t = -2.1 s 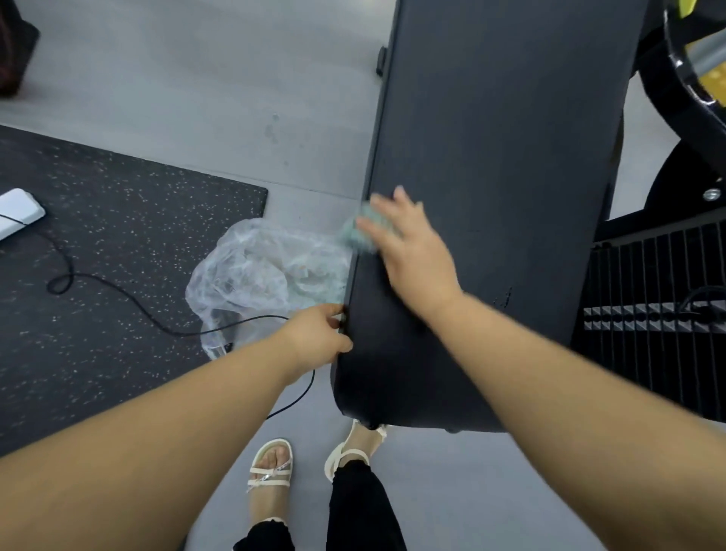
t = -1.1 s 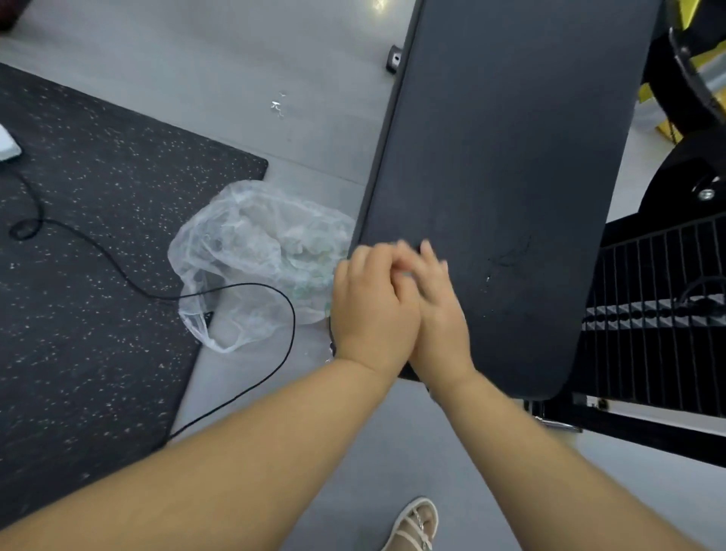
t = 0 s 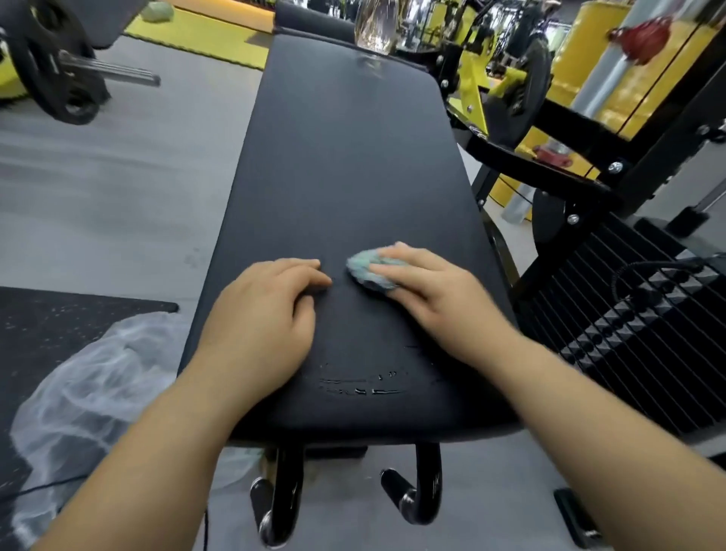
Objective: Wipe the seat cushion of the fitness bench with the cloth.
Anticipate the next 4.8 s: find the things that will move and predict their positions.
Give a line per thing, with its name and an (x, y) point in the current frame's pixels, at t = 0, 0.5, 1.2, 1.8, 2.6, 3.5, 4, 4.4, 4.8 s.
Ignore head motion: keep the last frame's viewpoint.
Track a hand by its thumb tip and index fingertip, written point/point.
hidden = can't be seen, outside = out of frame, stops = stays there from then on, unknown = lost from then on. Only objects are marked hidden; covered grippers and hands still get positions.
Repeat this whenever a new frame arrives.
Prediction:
teal cleaning cloth: (372, 269) (336, 258) (348, 266) (353, 306) (405, 374) (465, 277) (461, 214) (513, 368) (362, 346)
left hand: (306, 276)/(329, 267) (291, 263)/(314, 241) (173, 289)/(207, 267) (205, 307)/(235, 280) (368, 343)/(377, 317) (444, 287)/(429, 275) (443, 301)/(428, 281) (444, 301)/(436, 277) (257, 275)/(278, 259)
right hand: (386, 285)/(374, 268) (362, 266)/(344, 249) (360, 273)/(348, 255) (361, 331)/(351, 307) (423, 398)/(402, 362) (484, 304)/(471, 270) (475, 222)/(461, 200) (515, 378)/(497, 340) (377, 376)/(363, 340)

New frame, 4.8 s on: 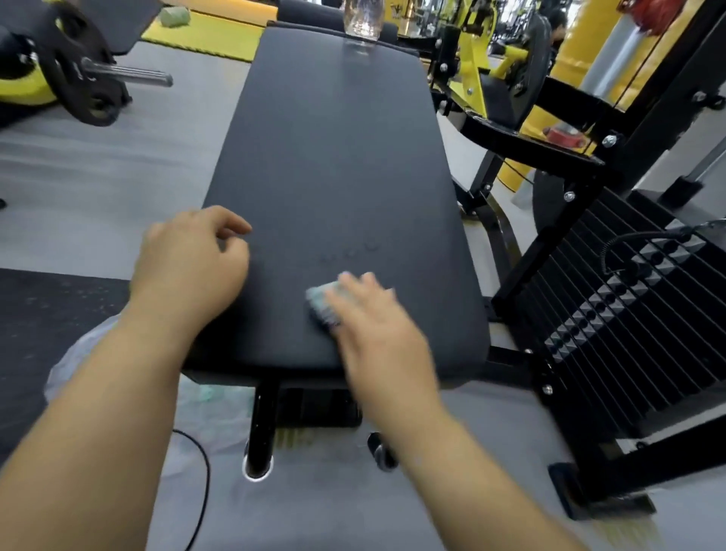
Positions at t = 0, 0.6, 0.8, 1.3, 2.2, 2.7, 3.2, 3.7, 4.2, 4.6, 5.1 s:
teal cleaning cloth: (326, 302) (220, 258) (233, 321) (203, 361) (442, 387) (399, 396) (420, 387) (472, 380) (476, 250) (479, 269) (486, 274)
left hand: (227, 237)/(249, 225) (158, 250)/(183, 240) (165, 256)/(195, 251) (188, 252)/(191, 238) (334, 324)/(327, 297) (350, 320)/(343, 288) (351, 325)/(343, 295) (376, 333)/(368, 314) (431, 242)/(411, 209) (429, 255)/(398, 183) (426, 255)/(393, 193)
right hand: (338, 329)/(327, 297) (241, 283)/(232, 251) (263, 329)/(245, 311) (244, 361)/(214, 355) (457, 381)/(417, 370) (396, 370)/(421, 368) (404, 366)/(419, 364) (468, 366)/(470, 358) (474, 239)/(453, 252) (474, 241)/(448, 258) (486, 255)/(461, 261)

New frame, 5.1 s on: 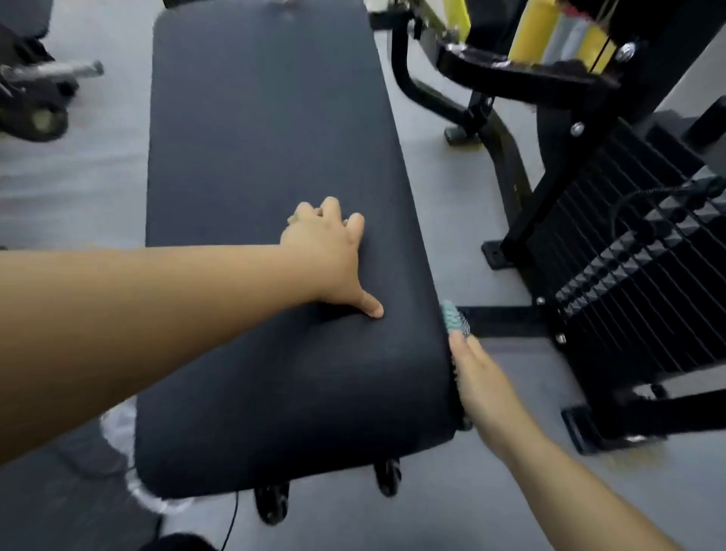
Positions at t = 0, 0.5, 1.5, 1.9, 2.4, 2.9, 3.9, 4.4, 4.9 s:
teal cleaning cloth: (455, 324) (441, 280) (395, 159) (394, 147) (407, 195) (392, 133) (365, 19) outside outside
left hand: (387, 313)/(344, 232) (375, 305)/(344, 227) (324, 180)/(287, 111) (324, 181)/(290, 109) (325, 180)/(291, 109) (317, 161)/(287, 118) (305, 71)/(239, 28) stops
right hand: (452, 304)/(428, 307) (441, 261)/(433, 293) (403, 115)/(393, 149) (402, 108)/(406, 126) (414, 142)/(399, 176) (397, 90)/(390, 126) outside/(361, 14) outside outside

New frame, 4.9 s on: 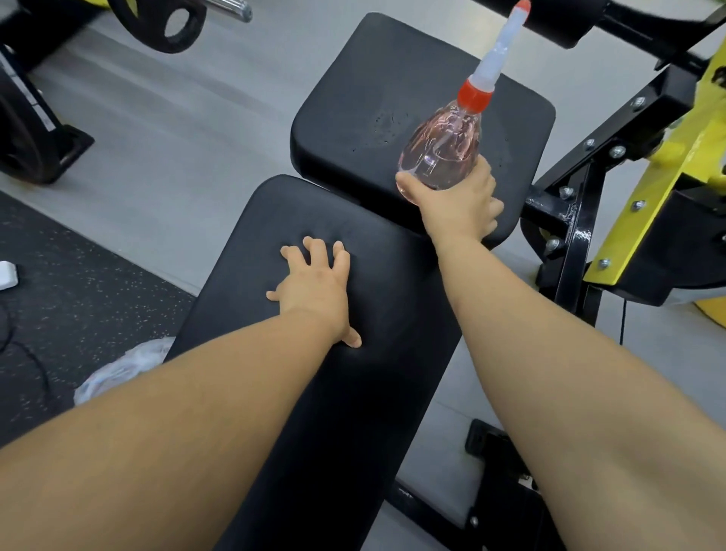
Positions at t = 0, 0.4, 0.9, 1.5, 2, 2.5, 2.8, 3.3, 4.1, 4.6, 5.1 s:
teal cleaning cloth: (472, 248) (475, 246) (478, 245) (406, 218) (353, 193) (386, 209) (318, 176) (275, 169) (246, 212) (261, 202) (207, 280)
left hand: (361, 340)/(336, 237) (361, 340)/(336, 237) (362, 340)/(336, 237) (361, 340)/(335, 237) (361, 341)/(335, 237) (362, 338)/(336, 237) (282, 307)/(240, 233) (278, 307)/(226, 254) (257, 292)/(223, 262) (255, 192)/(248, 202) (204, 269)/(209, 287)
right hand: (399, 173)/(471, 155) (403, 157)/(479, 147) (488, 247)/(492, 221) (424, 220)/(416, 205) (369, 194)/(363, 183) (396, 211)/(393, 195) (330, 178)/(328, 165) (286, 161)/(285, 155) (231, 215)/(223, 213) (295, 241)/(314, 208) (290, 246)/(317, 210)

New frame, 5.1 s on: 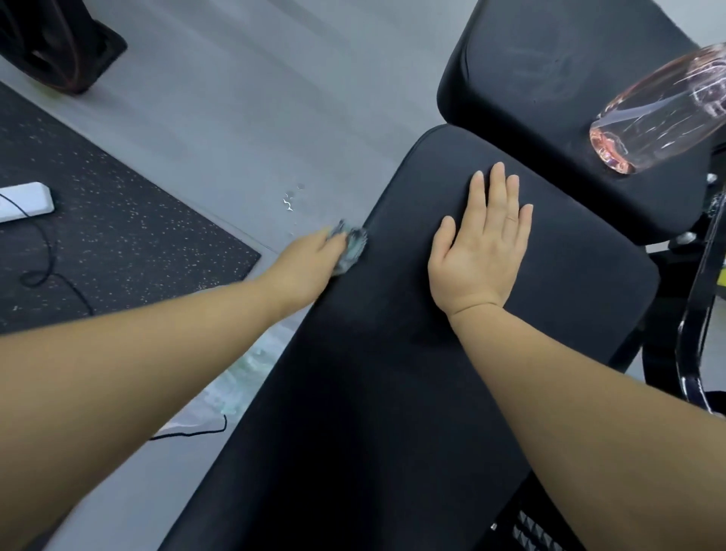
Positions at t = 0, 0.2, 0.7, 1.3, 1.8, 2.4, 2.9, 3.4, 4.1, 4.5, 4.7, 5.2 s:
teal cleaning cloth: (348, 247) (378, 224) (337, 284) (333, 291) (355, 266) (324, 319) (297, 346) (199, 494) (217, 479) (290, 365) (233, 467) (243, 437)
left hand: (345, 233)/(352, 256) (382, 168)/(392, 207) (322, 245)/(327, 277) (323, 258)/(326, 287) (344, 246)/(346, 275) (308, 302)/(314, 307) (278, 311)/(291, 343) (215, 434)/(216, 468) (209, 450)/(220, 451) (279, 352)/(290, 366) (214, 448)/(228, 436) (227, 449)/(240, 414)
right hand: (453, 218)/(486, 176) (453, 218)/(486, 175) (451, 220)/(484, 176) (450, 220)/(480, 179) (452, 220)/(484, 175) (340, 356)/(372, 311) (339, 359)/(373, 316) (340, 358)/(371, 315) (339, 363)/(371, 317) (340, 362)/(373, 315) (339, 357)/(373, 313) (242, 519)/(279, 478)

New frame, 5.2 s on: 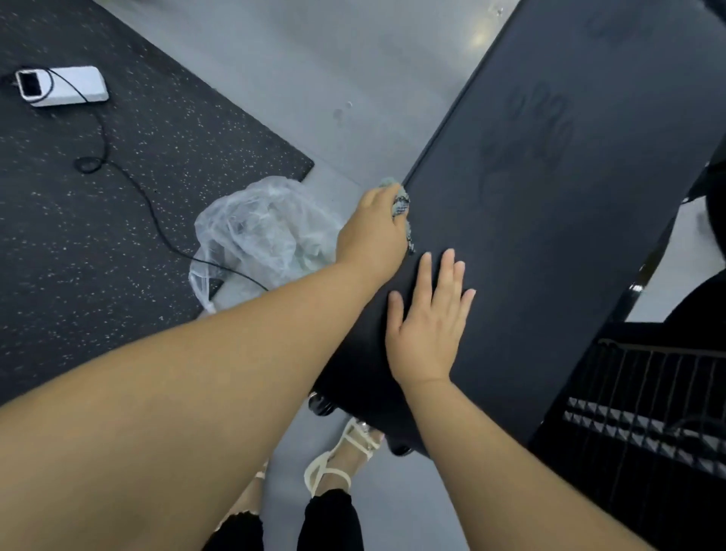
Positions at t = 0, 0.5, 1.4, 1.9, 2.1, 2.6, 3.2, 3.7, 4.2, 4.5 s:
teal cleaning cloth: (400, 209) (362, 254) (325, 354) (334, 383) (368, 419) (377, 422) (383, 433) (445, 464) (465, 526) (504, 498)
left hand: (392, 211)/(391, 195) (356, 251)/(357, 265) (299, 354)/(302, 347) (315, 386)/(327, 372) (351, 414)/(360, 396) (350, 417)/(356, 384) (362, 425)/(371, 399) (448, 468)/(457, 440) (445, 519)/(474, 495) (409, 455)/(406, 431)
right hand: (400, 288)/(430, 254) (398, 291)/(431, 254) (398, 356)/(421, 319) (402, 359)/(420, 321) (401, 361)/(419, 322) (401, 360)/(419, 322) (406, 364)/(418, 325) (460, 429)/(468, 389) (521, 488)/(466, 464) (512, 476)/(516, 471)

